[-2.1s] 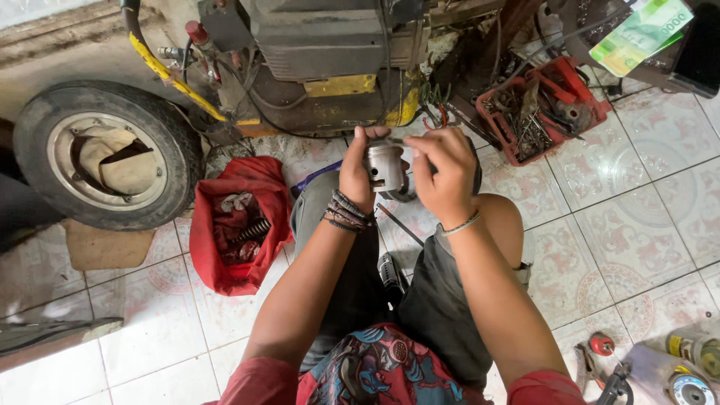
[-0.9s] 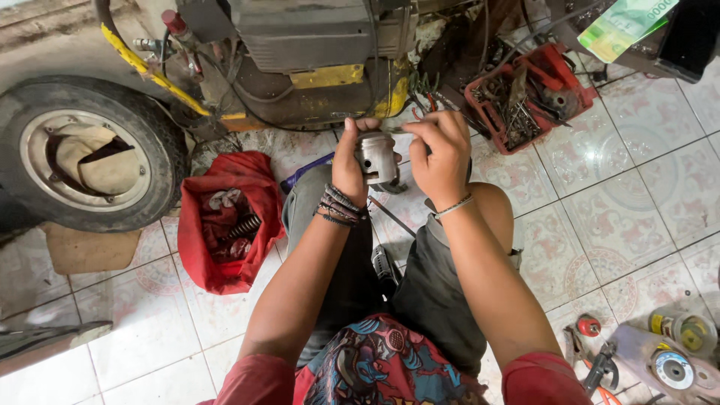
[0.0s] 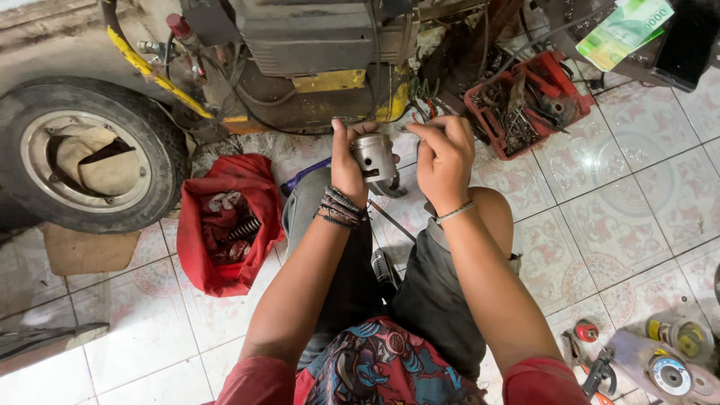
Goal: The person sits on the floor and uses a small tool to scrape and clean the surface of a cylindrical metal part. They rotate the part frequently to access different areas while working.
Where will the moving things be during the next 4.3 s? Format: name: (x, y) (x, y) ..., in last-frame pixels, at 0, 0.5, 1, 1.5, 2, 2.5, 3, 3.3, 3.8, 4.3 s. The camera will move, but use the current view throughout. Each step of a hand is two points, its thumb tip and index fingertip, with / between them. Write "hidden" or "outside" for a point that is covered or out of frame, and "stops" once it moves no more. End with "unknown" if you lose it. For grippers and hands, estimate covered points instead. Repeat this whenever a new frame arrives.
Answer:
small thin scraping tool: (402, 130) (394, 131) (380, 140) (376, 143) (374, 143) (374, 141) (385, 138) (373, 141) (370, 144) (367, 147)
right hand: (430, 131)/(409, 128) (423, 135)/(401, 130) (411, 141)/(385, 140) (408, 140)/(382, 141) (405, 140)/(381, 140) (405, 143)/(381, 139) (412, 136)/(391, 137) (403, 142)/(378, 138) (399, 144)/(375, 139) (401, 145)/(375, 145)

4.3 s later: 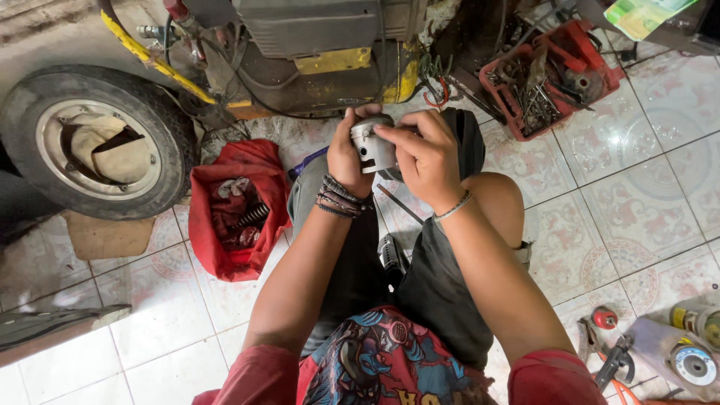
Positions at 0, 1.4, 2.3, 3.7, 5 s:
small thin scraping tool: (368, 132) (391, 125) (403, 122) (390, 121) (379, 121)
left hand: (348, 112)/(374, 107) (335, 103)/(379, 104) (335, 108)/(375, 103) (341, 108)/(376, 106) (335, 108)/(374, 107)
right hand: (403, 129)/(376, 130) (421, 127)/(399, 124) (429, 120)/(411, 121) (422, 123)/(395, 118) (410, 124)/(386, 120)

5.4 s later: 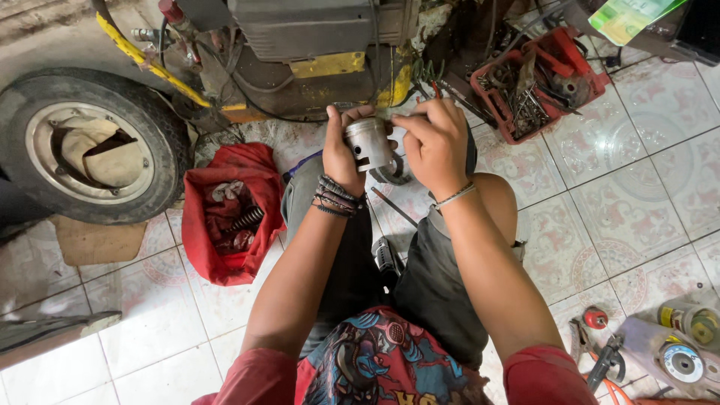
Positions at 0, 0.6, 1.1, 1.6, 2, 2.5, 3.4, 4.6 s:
small thin scraping tool: (388, 121) (402, 113) (386, 123) (375, 124) (384, 115) (397, 116) (393, 121) (388, 129)
right hand: (414, 120)/(394, 120) (429, 119)/(408, 112) (416, 127)/(391, 121) (409, 127)/(381, 120) (417, 122)/(392, 113) (428, 119)/(405, 113) (422, 123)/(399, 117) (417, 129)/(395, 130)

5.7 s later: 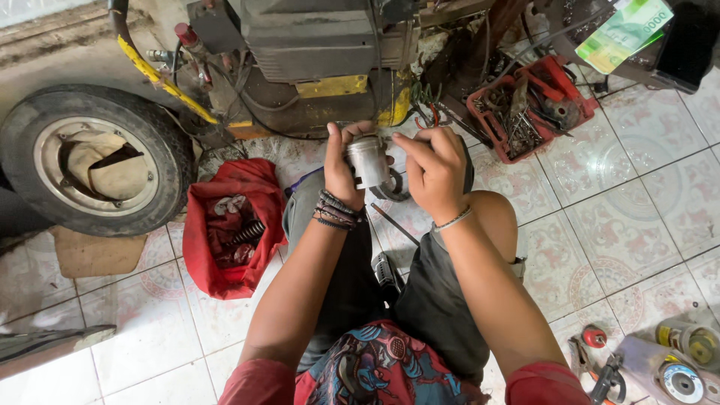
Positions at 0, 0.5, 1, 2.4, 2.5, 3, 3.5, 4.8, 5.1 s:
small thin scraping tool: (388, 139) (386, 145) (377, 151) (393, 145) (402, 136) (391, 142) (373, 151) (369, 154) (399, 136)
right hand: (415, 143)/(392, 137) (414, 148)/(390, 142) (408, 153)/(385, 148) (419, 142)/(401, 143) (430, 139)/(408, 134) (420, 149)/(397, 139) (404, 155)/(380, 149) (404, 156)/(377, 151) (429, 140)/(407, 133)

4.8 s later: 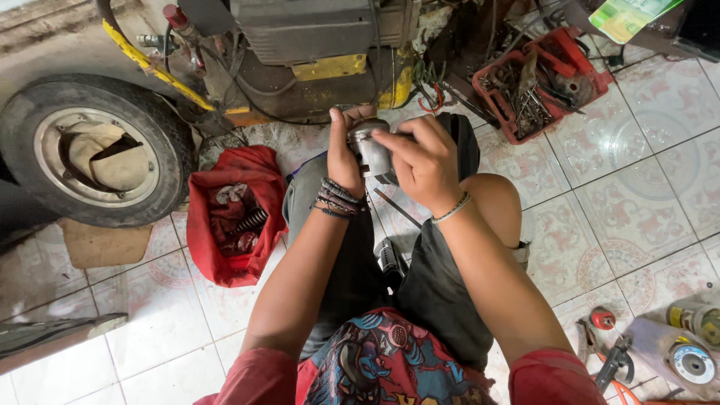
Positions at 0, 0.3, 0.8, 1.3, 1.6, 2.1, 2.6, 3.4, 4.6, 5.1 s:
small thin scraping tool: (366, 136) (397, 116) (380, 126) (362, 135) (388, 119) (372, 130) (369, 135) (389, 121) (371, 139) (369, 135)
right hand: (402, 138)/(374, 133) (429, 120)/(405, 113) (413, 131)/(387, 123) (397, 137)/(368, 135) (422, 124)/(396, 116) (406, 132)/(381, 129) (404, 135)/(376, 132) (415, 125)/(392, 119) (402, 137)/(379, 137) (401, 136)/(379, 136)

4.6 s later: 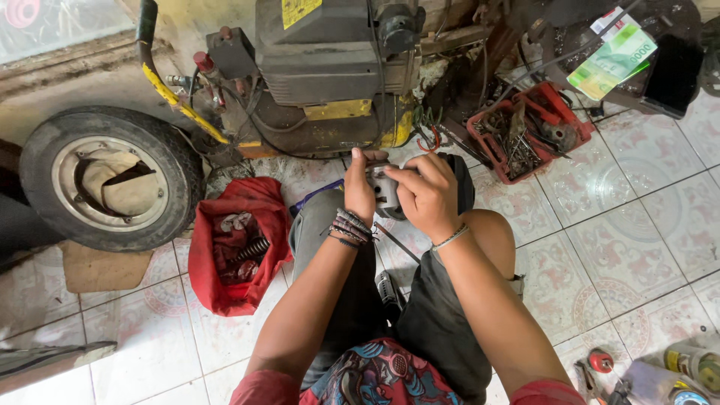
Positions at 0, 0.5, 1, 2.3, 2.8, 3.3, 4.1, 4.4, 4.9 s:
silver metal piston: (385, 188) (384, 184) (375, 181) (380, 173) (379, 183) stops
small thin scraping tool: (379, 173) (377, 170) (392, 164) (410, 151) (380, 166) (403, 158) (404, 156) (368, 175) (386, 167)
left hand: (354, 150)/(383, 153) (352, 150)/(382, 151) (339, 147)/(378, 149) (359, 144)/(373, 153) (353, 147)/(379, 150) stops
right hand: (407, 173)/(387, 171) (406, 171)/(386, 171) (417, 163)/(399, 161) (433, 157)/(416, 149) (408, 167)/(389, 166) (427, 157)/(410, 157) (431, 156)/(411, 154) (398, 173)/(376, 174) (415, 166)/(396, 165)

